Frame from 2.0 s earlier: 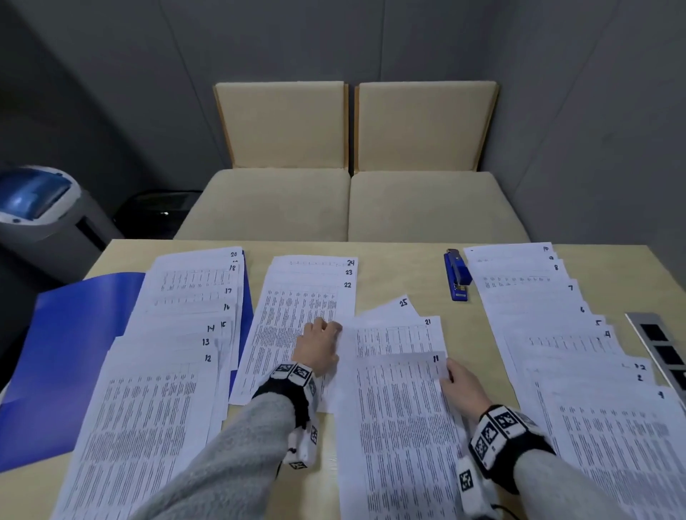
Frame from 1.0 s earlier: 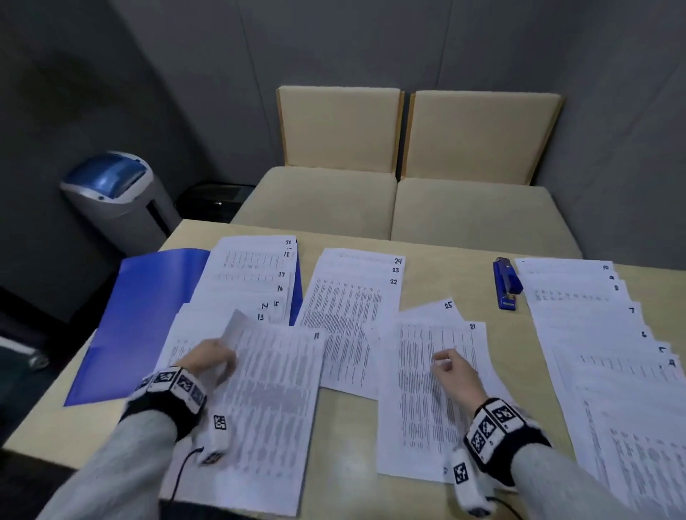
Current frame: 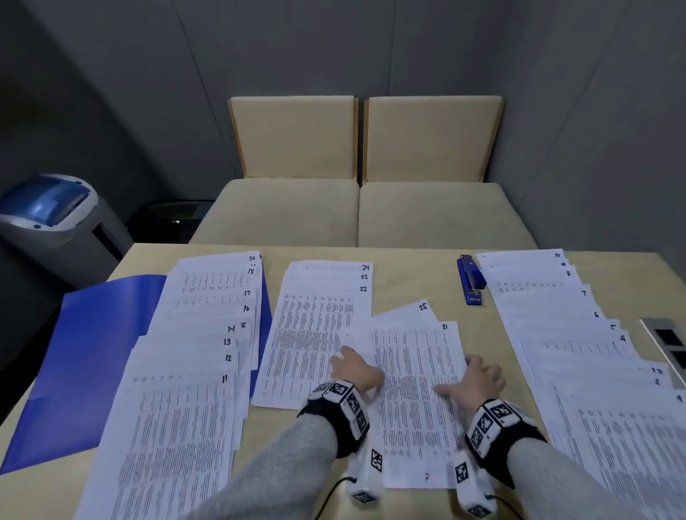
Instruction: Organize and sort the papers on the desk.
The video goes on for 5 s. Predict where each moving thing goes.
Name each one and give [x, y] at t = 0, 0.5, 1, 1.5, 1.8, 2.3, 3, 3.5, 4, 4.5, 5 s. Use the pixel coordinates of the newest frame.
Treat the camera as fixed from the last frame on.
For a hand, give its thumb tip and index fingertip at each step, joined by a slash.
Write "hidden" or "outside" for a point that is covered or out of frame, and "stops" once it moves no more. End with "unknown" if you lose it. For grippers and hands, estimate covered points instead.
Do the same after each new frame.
printed sheet numbered 21: [418, 397] [351, 367] [331, 365] [330, 367] [333, 366] [317, 335] [309, 341] stops
printed sheet numbered 25: [405, 315] [405, 315] [420, 392] [454, 328] [453, 327] [402, 317] [400, 284] stops
paper stack starting with page 1: [579, 370] [579, 370] [579, 370] [579, 370] [579, 370] [579, 370] [579, 370] [616, 405] [595, 385] [586, 356] [588, 347]
paper stack numbered in the twenties: [313, 327] [313, 327] [313, 327] [313, 327] [332, 327] [308, 305] [308, 326] stops
left hand: [377, 377]/[344, 351] [308, 345]/[305, 337] [285, 340]/[271, 325] [300, 337]/[264, 321] [291, 331]/[282, 321] [263, 303]/[264, 285] [345, 309]/[338, 281] [574, 452]/[588, 420] [544, 411]/[543, 393] [521, 287]/[510, 271] [531, 281]/[510, 260]
right hand: [436, 391]/[469, 363] [448, 373]/[470, 366] [442, 376]/[454, 360] [504, 350]/[504, 337] [501, 354]/[502, 340] [441, 335]/[438, 323] [464, 335]/[457, 326] [685, 487]/outside [653, 443]/[681, 420] [621, 416]/[668, 399] [615, 411]/[663, 391]

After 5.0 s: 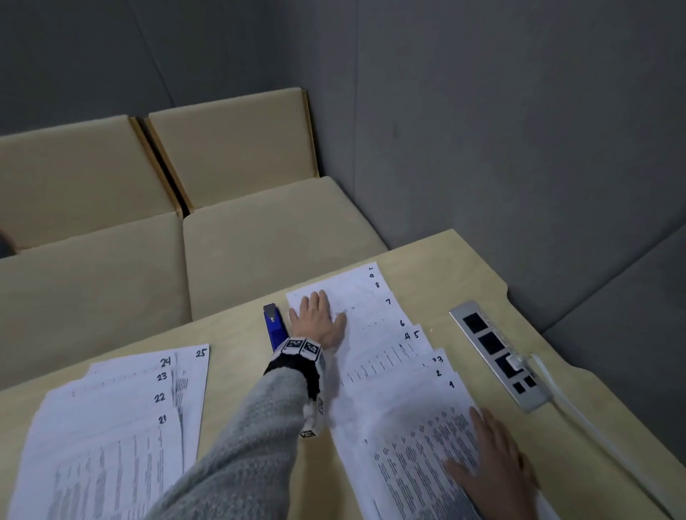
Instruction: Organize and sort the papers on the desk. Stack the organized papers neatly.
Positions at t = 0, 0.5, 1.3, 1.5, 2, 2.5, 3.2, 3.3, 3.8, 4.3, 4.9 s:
paper stack starting with page 1: [397, 391] [412, 433] [429, 479] [420, 490] [387, 482] [379, 447] [329, 409] [324, 405] [319, 418] [318, 451] [304, 431]
left hand: [343, 312]/[321, 291] [361, 321]/[337, 297] [322, 425]/[322, 391] [295, 436]/[298, 403] [330, 436]/[313, 424] [318, 385]/[331, 359] [238, 421]/[223, 389] [235, 418]/[234, 397] [227, 429]/[208, 405] [219, 437]/[173, 393] [198, 465]/[197, 409]
right hand: [440, 450]/[475, 400] [454, 470]/[489, 420] [479, 476]/[501, 429] [515, 469]/[554, 444] [445, 472]/[478, 443] [440, 391]/[433, 378] [394, 421]/[391, 401] [392, 418]/[385, 401] [361, 420]/[368, 389] [385, 412]/[389, 354] [372, 415]/[340, 373]

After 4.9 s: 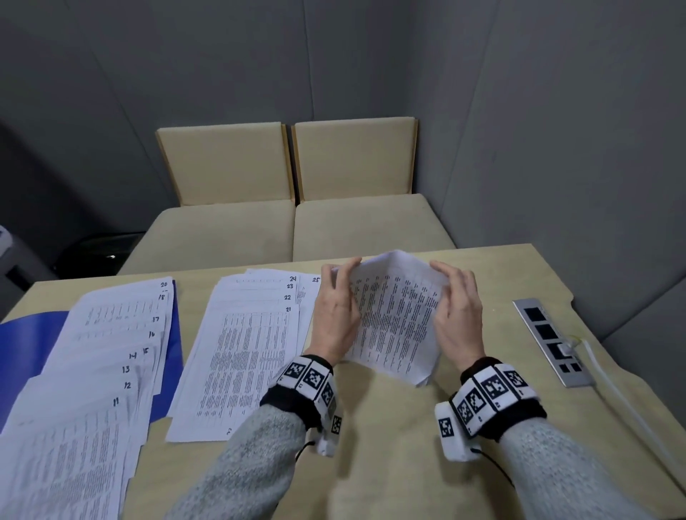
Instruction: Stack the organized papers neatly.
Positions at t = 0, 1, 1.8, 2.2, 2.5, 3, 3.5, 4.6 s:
printed sheet numbered 11: [64, 463] [64, 463] [64, 463] [47, 476] [53, 474] [65, 453] [66, 443] [85, 403]
paper stack starting with page 1: [393, 318] [390, 384] [440, 363] stops
paper stack ending with page 20: [96, 375] [96, 375] [96, 375] [88, 393] [91, 394] [102, 383] [99, 381] [108, 378]
left hand: [345, 293]/[358, 256] [333, 364]/[328, 351] [31, 457]/[6, 439] [47, 468]/outside [39, 466]/[9, 451] [39, 437]/[30, 441] [40, 426]/[46, 420] [59, 373]/[64, 363]
right hand: [451, 292]/[438, 261] [432, 368]/[421, 359] [221, 363]/[216, 356] [140, 412]/[138, 401] [141, 410]/[146, 398] [159, 378]/[170, 367] [160, 369]/[159, 360] [147, 360]/[157, 354]

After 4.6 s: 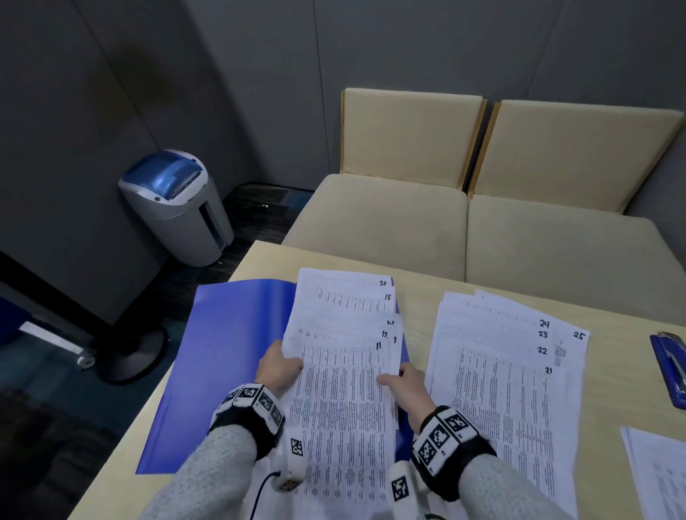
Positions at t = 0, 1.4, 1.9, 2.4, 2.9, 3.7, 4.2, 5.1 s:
paper stack ending with page 20: [339, 386] [630, 370] [646, 336] [651, 338] [601, 322] [569, 369] [564, 368] [559, 349]
left hand: [296, 364]/[294, 349] [659, 344]/outside [577, 292]/[617, 240] [580, 285]/[652, 248] [524, 314]/[534, 298] [512, 350]/[493, 327] [518, 333]/[496, 305] [506, 350]/[498, 327]
right hand: [376, 377]/[383, 372] [638, 412]/[630, 407] outside/[662, 372] outside/[676, 338] [663, 368]/[647, 344] outside outside outside/[665, 345]

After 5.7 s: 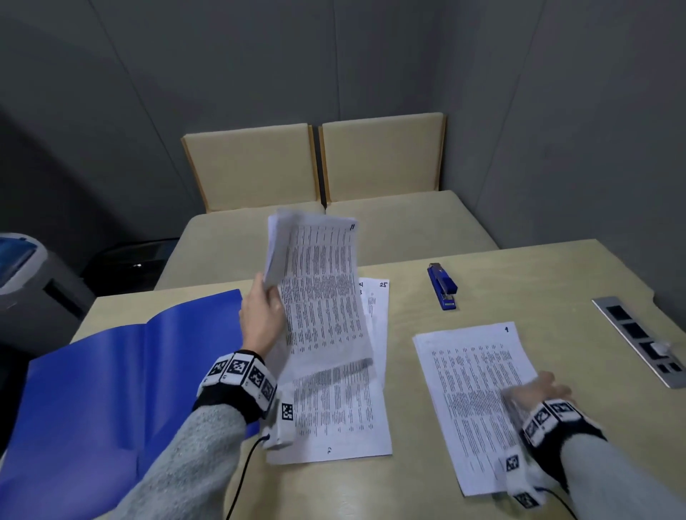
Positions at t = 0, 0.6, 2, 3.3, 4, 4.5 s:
printed sheet numbered 25: [376, 302] [376, 302] [376, 302] [383, 296] [415, 211] hidden
paper stack starting with page 1: [477, 402] [479, 402] [492, 396] [491, 380] stops
paper stack ending with page 20: [316, 295] [355, 325] [452, 324] stops
paper stack numbered in the twenties: [334, 407] [334, 407] [334, 407] [336, 369] [337, 276] [338, 314]
left hand: [271, 291]/[275, 288] [303, 327]/[307, 319] [408, 357]/[389, 349] [294, 360]/[289, 355] [307, 297]/[297, 290] [299, 318]/[298, 311]
right hand: [508, 402]/[541, 387] [500, 409]/[541, 386] [539, 384]/[546, 363] [377, 362]/[380, 356] [364, 290]/[377, 264] [389, 303]/[392, 290]

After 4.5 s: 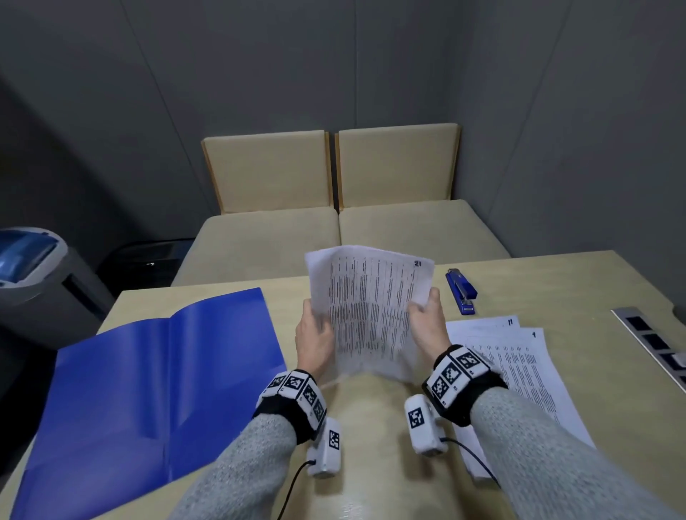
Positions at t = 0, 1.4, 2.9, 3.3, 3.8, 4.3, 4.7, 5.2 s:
paper stack starting with page 1: [520, 386] [492, 392] [392, 290] [387, 304] [387, 313] [404, 311] [398, 324] [396, 325]
paper stack ending with page 20: [488, 325] [468, 324] hidden hidden hidden hidden hidden hidden
paper stack numbered in the twenties: [370, 311] [372, 377] hidden hidden hidden hidden hidden hidden
left hand: [327, 315]/[326, 308] [320, 366]/[324, 357] [341, 289]/[338, 279] [341, 298]/[342, 288] [343, 302]/[344, 293] [344, 283]/[329, 277] [346, 305]/[332, 300] [330, 275]/[327, 288]
right hand: [415, 304]/[418, 291] [524, 409]/[541, 404] [427, 293]/[426, 281] [420, 290]/[416, 283] [431, 302]/[448, 283] [447, 295]/[444, 288] [441, 330]/[445, 310] [464, 306]/[456, 295]

